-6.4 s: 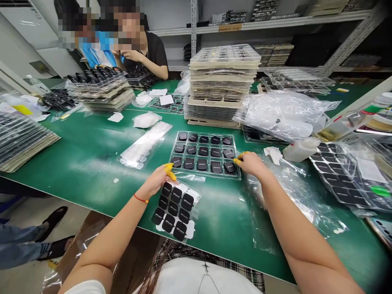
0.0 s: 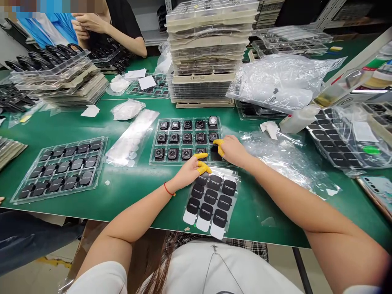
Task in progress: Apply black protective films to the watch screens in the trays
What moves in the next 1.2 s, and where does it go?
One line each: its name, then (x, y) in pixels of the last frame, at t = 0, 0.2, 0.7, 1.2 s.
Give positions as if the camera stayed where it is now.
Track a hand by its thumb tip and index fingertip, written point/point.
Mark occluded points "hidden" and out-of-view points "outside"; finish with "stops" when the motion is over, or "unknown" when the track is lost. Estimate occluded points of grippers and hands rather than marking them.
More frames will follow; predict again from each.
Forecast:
black watch body: (215, 152) (215, 153) (204, 169) (204, 168)
left hand: (210, 168)/(207, 156) (213, 171)/(206, 153) (214, 179)/(211, 163) (212, 178)/(209, 160)
right hand: (219, 149)/(215, 147) (216, 147)/(209, 143) (212, 161)/(211, 164) (265, 130)/(264, 127)

